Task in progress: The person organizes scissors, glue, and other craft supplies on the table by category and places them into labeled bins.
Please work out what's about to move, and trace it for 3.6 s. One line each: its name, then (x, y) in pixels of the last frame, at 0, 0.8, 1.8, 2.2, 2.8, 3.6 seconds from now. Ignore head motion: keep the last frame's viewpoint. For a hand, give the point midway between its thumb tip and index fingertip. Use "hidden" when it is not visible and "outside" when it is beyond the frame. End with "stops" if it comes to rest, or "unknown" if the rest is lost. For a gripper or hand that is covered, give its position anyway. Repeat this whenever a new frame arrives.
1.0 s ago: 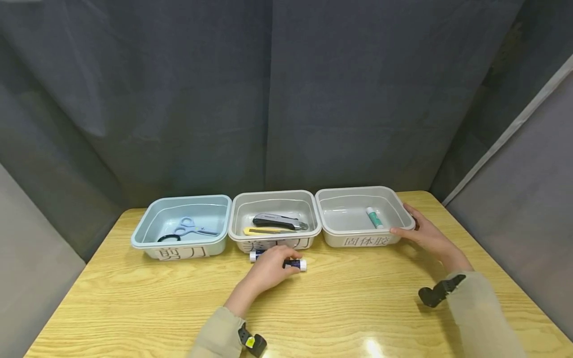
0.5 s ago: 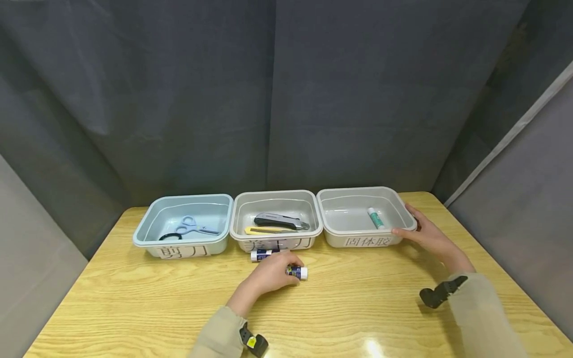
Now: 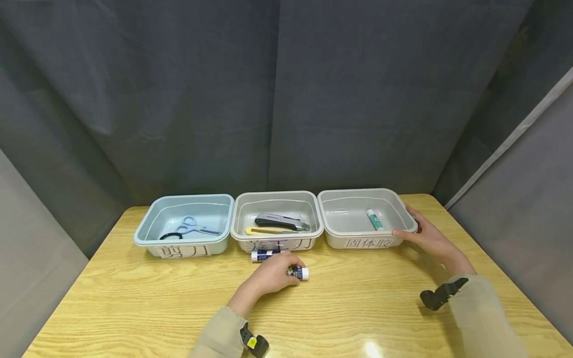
blue glue stick with white end: (295, 272) (306, 271) (325, 238) (332, 230) (330, 218) (336, 212)
left hand: (310, 273) (322, 270) (341, 234) (346, 224) (345, 211) (349, 200)

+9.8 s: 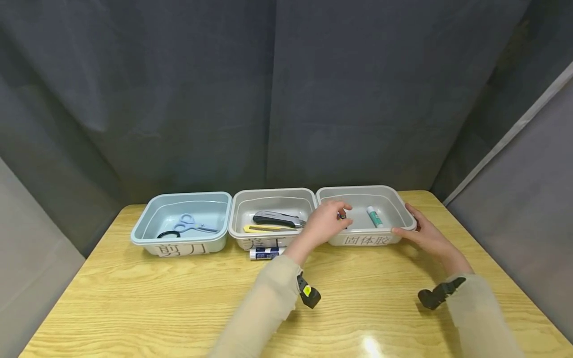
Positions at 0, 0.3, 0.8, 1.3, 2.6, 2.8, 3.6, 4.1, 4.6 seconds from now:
blue glue stick with two white ends: (268, 254) (268, 254) (268, 254) (268, 254) (268, 254) (281, 253) (282, 266) (291, 268) (307, 267)

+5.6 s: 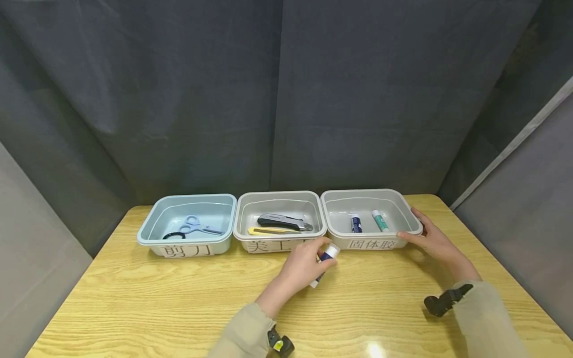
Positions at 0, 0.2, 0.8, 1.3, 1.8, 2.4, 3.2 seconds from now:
blue glue stick with two white ends: (323, 265) (329, 263) (341, 247) (343, 231) (340, 221) (343, 214) (343, 214)
left hand: (341, 248) (346, 245) (355, 228) (355, 212) (350, 204) (351, 196) (351, 196)

